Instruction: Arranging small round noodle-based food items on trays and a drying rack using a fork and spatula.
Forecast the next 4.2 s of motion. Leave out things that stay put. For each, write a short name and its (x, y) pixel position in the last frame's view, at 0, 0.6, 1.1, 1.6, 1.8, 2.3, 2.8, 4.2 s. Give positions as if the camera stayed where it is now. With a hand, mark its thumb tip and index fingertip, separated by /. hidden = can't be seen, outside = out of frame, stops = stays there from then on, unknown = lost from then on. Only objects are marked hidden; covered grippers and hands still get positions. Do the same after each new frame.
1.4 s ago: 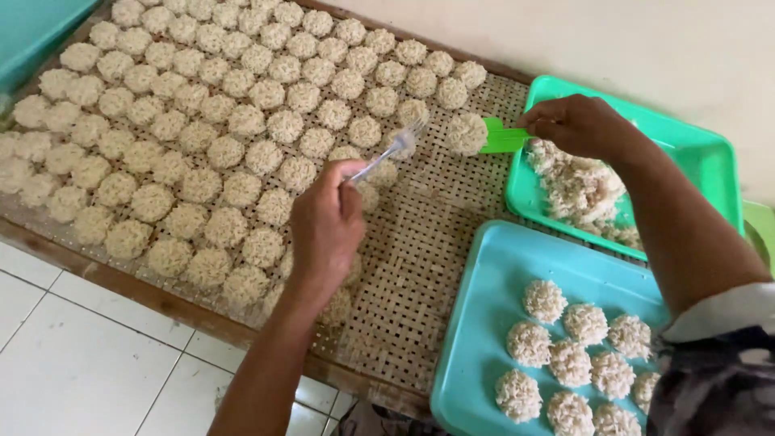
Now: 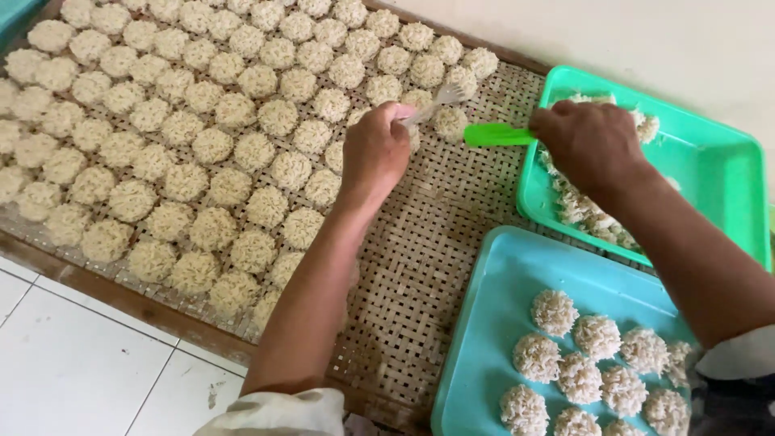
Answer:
metal fork: (426, 111) (400, 164) (404, 154) (386, 199) (420, 278) (480, 340) (485, 339) (491, 346)
green plastic spatula: (495, 136) (466, 143) (482, 115) (563, 209) (605, 259) (589, 309) (571, 321) (579, 352)
left hand: (398, 128)/(409, 111) (381, 182)/(387, 168) (383, 175)/(392, 163) (360, 224)/(368, 199) (384, 305)/(395, 278) (448, 366)/(453, 339) (450, 359)/(465, 340) (459, 366)/(465, 342)
right hand: (550, 127)/(543, 128) (521, 136)/(514, 151) (531, 117)/(532, 124) (604, 174)/(609, 183) (666, 300)/(664, 265) (661, 319)/(621, 300) (648, 330)/(618, 330) (639, 353)/(624, 341)

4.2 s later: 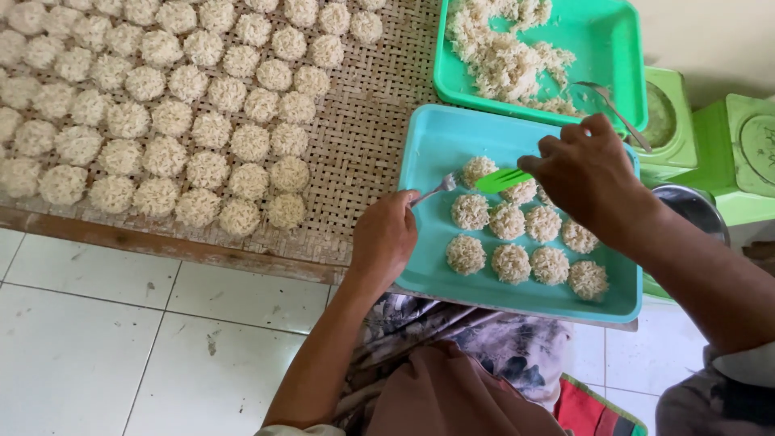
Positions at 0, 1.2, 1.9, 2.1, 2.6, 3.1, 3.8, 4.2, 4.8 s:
metal fork: (432, 191) (432, 188) (435, 189) (438, 189) (430, 202) (424, 196) (418, 171) stops
green plastic spatula: (503, 179) (533, 157) (524, 166) (515, 153) (526, 151) (501, 153) (523, 153) (495, 138) (528, 161)
round noodle cake: (480, 172) (480, 172) (480, 172) (480, 172) (480, 172) (471, 162) stops
left hand: (407, 211)/(411, 195) (405, 210)/(410, 193) (409, 209)/(413, 194) (409, 207)/(420, 194) (400, 224)/(408, 207) (390, 223)/(400, 202) (392, 197)/(395, 178) (388, 204)/(394, 184) (395, 200)/(396, 183)
right hand: (546, 166)/(535, 160) (575, 153)/(575, 156) (576, 165)/(552, 155) (565, 165)/(550, 155) (566, 142)/(555, 132) (530, 146)/(519, 144) (570, 174)/(554, 158) (527, 134)/(521, 143) (566, 159)/(551, 152)

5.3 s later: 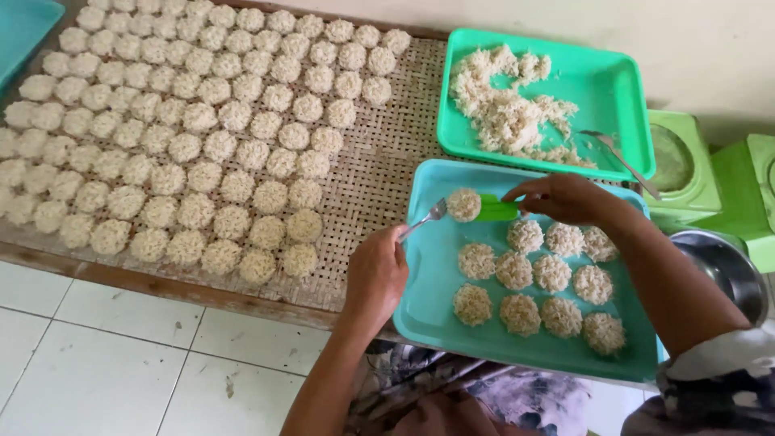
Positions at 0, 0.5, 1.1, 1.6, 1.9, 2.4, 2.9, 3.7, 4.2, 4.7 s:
metal fork: (423, 220) (321, 140) (364, 126) (365, 134) (318, 140) (336, 150) (400, 253) (420, 294) (413, 293) (409, 295)
green plastic spatula: (494, 207) (425, 117) (398, 110) (415, 96) (398, 122) (385, 117) (520, 214) (482, 209) (480, 207) (444, 209)
round noodle cake: (463, 205) (395, 110) (373, 107) (376, 120) stops
left hand: (395, 245)/(406, 230) (297, 176)/(303, 153) (347, 151)/(359, 130) (346, 160)/(358, 140) (302, 168)/(311, 146) (315, 181)/(325, 164) (366, 288)/(382, 259) (389, 320)/(412, 294) (384, 321)/(405, 296) (378, 324)/(399, 297)
right hand: (527, 207)/(504, 202) (456, 123)/(443, 114) (420, 107)/(411, 106) (453, 94)/(443, 95) (432, 105)/(425, 113) (416, 110)/(415, 113) (566, 215)/(555, 201) (533, 216)/(510, 210) (533, 212)/(505, 207) (486, 194)/(479, 204)

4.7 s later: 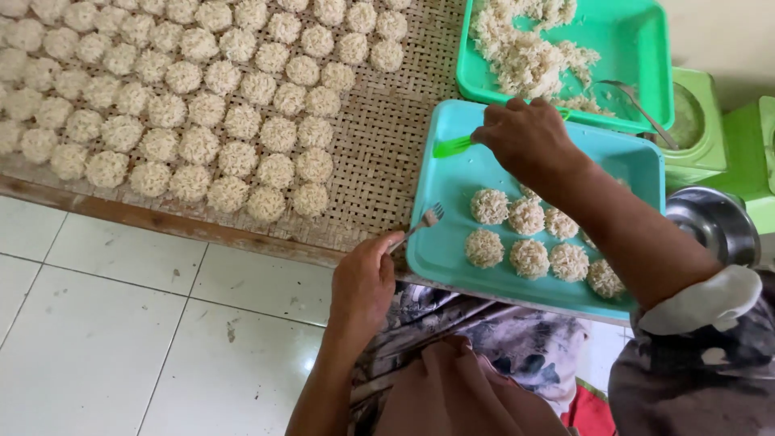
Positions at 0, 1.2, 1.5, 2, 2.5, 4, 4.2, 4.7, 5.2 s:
metal fork: (415, 229) (430, 224) (431, 224) (433, 227) (431, 225) (416, 212) (419, 211) stops
green plastic spatula: (453, 147) (528, 188) (528, 194) (507, 222) (508, 191) (519, 189) (524, 196) (495, 202) (496, 178)
left hand: (384, 255)/(405, 231) (402, 252)/(415, 230) (402, 254)/(415, 231) (404, 255)/(419, 233) (401, 256)/(414, 233) (388, 243)/(399, 219) (391, 241)/(402, 219) (393, 245)/(404, 220) (396, 239)/(408, 218)
right hand: (497, 131)/(488, 143) (570, 174)/(560, 179) (577, 184)/(566, 186) (556, 208)/(534, 205) (568, 178)/(528, 171) (549, 190)/(545, 177) (567, 209)/(550, 187) (538, 221)/(522, 197) (545, 200)/(525, 194)

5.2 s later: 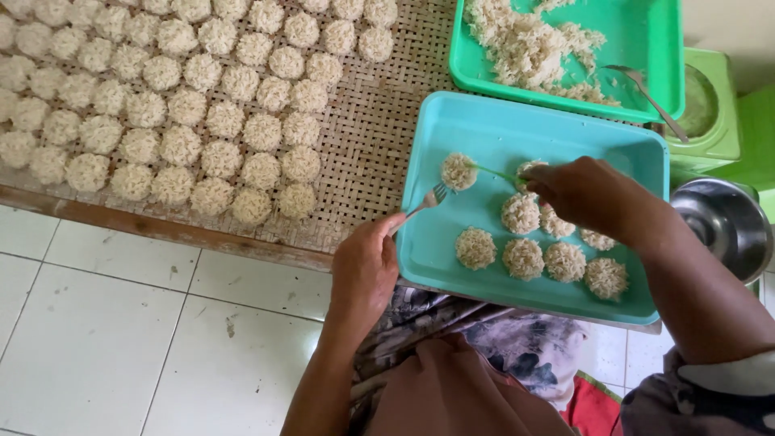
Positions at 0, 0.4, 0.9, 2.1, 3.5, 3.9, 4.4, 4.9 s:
metal fork: (418, 210) (416, 211) (413, 210) (414, 200) (313, 102) (350, 96) (350, 97) (333, 144)
green plastic spatula: (496, 173) (488, 150) (493, 164) (491, 150) (409, 63) (389, 69) (401, 55) (401, 90)
round noodle cake: (459, 171) (459, 171) (459, 171) (459, 171) (375, 61) (359, 73) (360, 86) (360, 86)
left hand: (389, 241)/(402, 218) (387, 242)/(399, 219) (384, 242)/(397, 217) (385, 233)/(396, 209) (289, 147)/(296, 115) (332, 141)/(337, 104) (331, 137)/(337, 106) (310, 194)/(316, 158)
right hand: (548, 196)/(527, 189) (533, 173)/(523, 155) (528, 178)/(517, 162) (537, 146)/(517, 140) (439, 70)/(423, 58) (411, 65)/(396, 60) (438, 48)/(425, 44) (440, 76)/(423, 74)

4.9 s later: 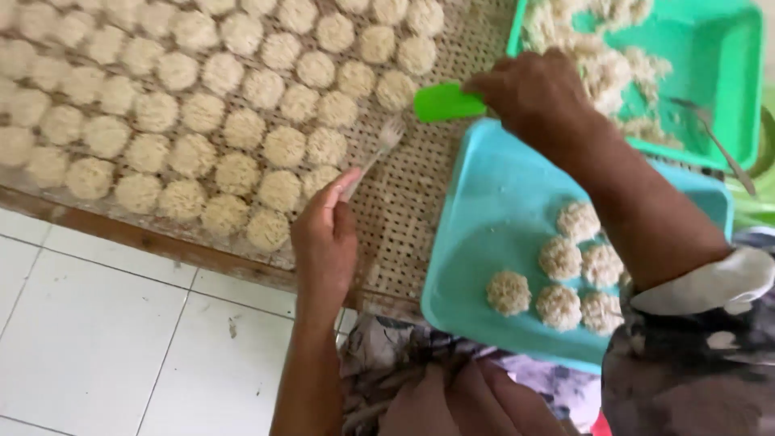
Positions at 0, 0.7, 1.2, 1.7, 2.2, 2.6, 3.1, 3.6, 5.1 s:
metal fork: (373, 157) (444, 278) (444, 284) (454, 297) (448, 300) (458, 310) (459, 312) (456, 313) (410, 277)
green plastic spatula: (447, 102) (536, 269) (523, 207) (541, 252) (524, 198) (523, 274) (542, 307) (580, 274) (526, 223)
round noodle cake: (509, 293) (509, 293) (509, 293) (509, 293) (509, 293) (509, 293) (509, 293) (509, 293) (492, 234)
left hand: (345, 209)/(354, 171) (402, 316)/(420, 284) (404, 323)/(421, 290) (410, 334)/(429, 304) (403, 342)/(422, 309) (414, 344)/(436, 313) (414, 347)/(436, 317) (412, 349)/(433, 317) (356, 326)/(382, 286)
right hand: (491, 90)/(473, 86) (609, 274)/(561, 257) (566, 203)/(546, 191) (606, 237)/(581, 238) (570, 175)/(544, 168) (585, 252)/(565, 265) (593, 316)/(572, 297) (635, 275)/(609, 260) (554, 217)/(531, 210)

